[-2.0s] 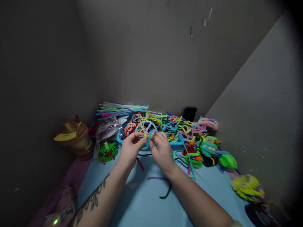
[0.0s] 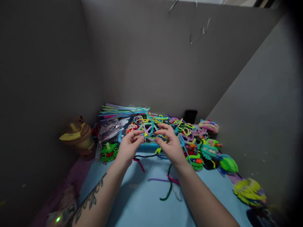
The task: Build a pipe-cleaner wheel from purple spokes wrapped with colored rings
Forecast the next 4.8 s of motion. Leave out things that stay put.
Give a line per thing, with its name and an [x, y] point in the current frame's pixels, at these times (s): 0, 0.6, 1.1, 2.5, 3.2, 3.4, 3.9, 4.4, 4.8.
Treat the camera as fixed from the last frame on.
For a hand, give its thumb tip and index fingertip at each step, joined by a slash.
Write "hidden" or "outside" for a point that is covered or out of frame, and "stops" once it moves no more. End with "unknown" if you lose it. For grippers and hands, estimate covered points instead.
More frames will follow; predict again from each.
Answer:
pipe-cleaner wheel with purple spokes and teal strand: [148, 131] [146, 133] [147, 135] [153, 144] [151, 137] [150, 136] [146, 131] [143, 128] [139, 126]
left hand: [146, 137]/[144, 133] [148, 141]/[147, 138] [147, 142]/[145, 135] [147, 144]/[149, 142] [146, 140]/[144, 137] [144, 139]/[143, 137] [141, 140]/[143, 138] [140, 136]/[136, 133] [137, 134]/[132, 132]
right hand: [155, 137]/[154, 135] [150, 139]/[152, 137] [151, 138]/[151, 142] [175, 129]/[169, 125] [160, 141]/[156, 138] [156, 140]/[152, 139] [147, 146]/[149, 137] [150, 142]/[152, 139] [147, 157]/[143, 160]

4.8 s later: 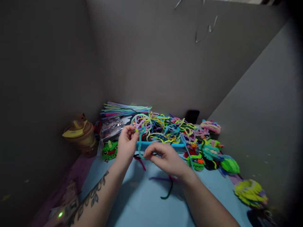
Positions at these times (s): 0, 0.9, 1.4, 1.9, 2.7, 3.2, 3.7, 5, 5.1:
pipe-cleaner wheel with purple spokes and teal strand: [142, 124] [154, 134] [153, 133] [153, 133] [151, 135] [149, 132] [147, 131] [154, 134] [152, 134]
left hand: [139, 132]/[135, 130] [153, 141]/[149, 137] [153, 142]/[150, 140] [152, 138]/[149, 135] [149, 140]/[146, 135] [149, 137]/[145, 134] [145, 134]/[141, 133] [152, 138]/[147, 135] [151, 137]/[145, 134]
right hand: [149, 155]/[145, 158] [159, 140]/[157, 138] [157, 138]/[153, 139] [156, 139]/[155, 139] [155, 139]/[153, 142] [152, 144]/[148, 141] [154, 151]/[150, 147] [156, 136]/[154, 138] [155, 135]/[153, 137]

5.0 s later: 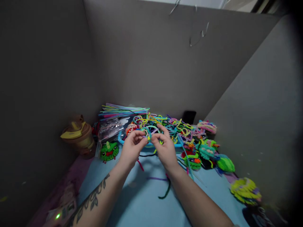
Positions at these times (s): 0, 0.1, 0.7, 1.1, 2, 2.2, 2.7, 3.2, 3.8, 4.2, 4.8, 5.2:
pipe-cleaner wheel with purple spokes and teal strand: [151, 135] [149, 135] [152, 131] [144, 127] [148, 129] [148, 129] [147, 128] [146, 128] [147, 136] [148, 136] [145, 128] [149, 130]
left hand: [149, 139]/[144, 136] [148, 137]/[142, 134] [154, 143]/[151, 139] [147, 136]/[144, 135] [149, 139]/[148, 135] [149, 139]/[149, 134] [149, 140]/[147, 137] [146, 137]/[144, 139] [149, 138]/[145, 144] [149, 142]/[145, 148] [140, 134]/[141, 139] [142, 137]/[142, 137]
right hand: [153, 136]/[151, 139] [152, 136]/[150, 137] [158, 132]/[156, 134] [151, 135]/[153, 130] [150, 136]/[149, 134] [150, 135]/[148, 134] [151, 135]/[151, 134] [155, 136]/[158, 130] [154, 138]/[150, 136] [153, 139]/[151, 141] [158, 131]/[156, 135] [158, 131]/[159, 136]

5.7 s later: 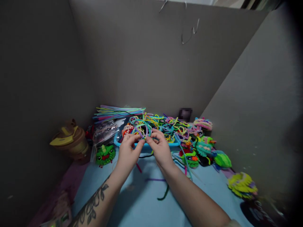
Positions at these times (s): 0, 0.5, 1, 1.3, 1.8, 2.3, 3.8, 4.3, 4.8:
pipe-cleaner wheel with purple spokes and teal strand: [142, 132] [142, 135] [141, 133] [144, 137] [139, 133] [141, 134] [141, 133] [139, 130] [137, 129]
left hand: [143, 141]/[143, 139] [140, 138]/[140, 142] [143, 140]/[140, 135] [143, 141]/[142, 138] [138, 137]/[136, 134] [138, 137]/[135, 133] [141, 140]/[142, 137] [135, 135]/[132, 132] [134, 134]/[130, 133]
right hand: [146, 137]/[148, 139] [144, 141]/[146, 142] [148, 137]/[148, 136] [156, 136]/[150, 134] [163, 132]/[157, 131] [157, 139]/[153, 137] [144, 146]/[152, 135] [145, 146]/[140, 141] [149, 148]/[142, 145]

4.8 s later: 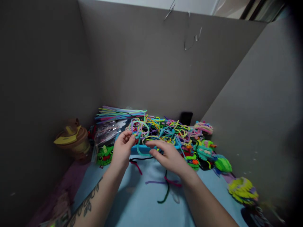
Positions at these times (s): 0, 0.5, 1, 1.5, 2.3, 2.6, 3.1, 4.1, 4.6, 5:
pipe-cleaner wheel with purple spokes and teal strand: [139, 130] [151, 137] [150, 137] [150, 138] [151, 138] [152, 139] [150, 140] [145, 137] [146, 136] [149, 138]
left hand: [137, 135]/[132, 134] [150, 144]/[146, 141] [151, 145]/[146, 141] [151, 144]/[147, 142] [150, 143]/[146, 144] [150, 144]/[147, 143] [149, 144]/[146, 143] [145, 141]/[142, 139] [145, 141]/[143, 138] [147, 142]/[143, 140]
right hand: [151, 150]/[144, 147] [154, 143]/[155, 142] [154, 142]/[151, 140] [152, 143]/[150, 142] [151, 145]/[151, 140] [151, 145]/[152, 140] [149, 144]/[149, 143] [146, 149]/[145, 151] [154, 144]/[154, 144] [149, 149]/[146, 142]

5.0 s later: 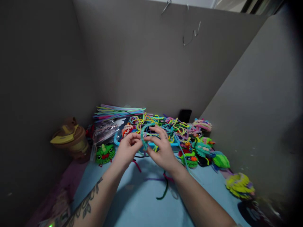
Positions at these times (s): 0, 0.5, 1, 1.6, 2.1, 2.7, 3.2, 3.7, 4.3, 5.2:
pipe-cleaner wheel with purple spokes and teal strand: [147, 136] [147, 140] [148, 137] [143, 133] [147, 137] [144, 135] [144, 135] [141, 132] [135, 130] [146, 136]
left hand: [145, 141]/[141, 139] [147, 144]/[144, 138] [146, 141]/[141, 131] [142, 138]/[139, 133] [144, 140]/[142, 134] [144, 141]/[139, 136] [143, 141]/[139, 136] [140, 137]/[133, 135] [135, 134]/[128, 133] [147, 142]/[140, 138]
right hand: [147, 147]/[144, 140] [149, 142]/[151, 147] [153, 137]/[153, 142] [153, 137]/[152, 139] [160, 137]/[154, 133] [161, 136]/[158, 135] [145, 145]/[146, 140] [148, 142]/[152, 136] [151, 152]/[139, 153] [151, 143]/[147, 142]

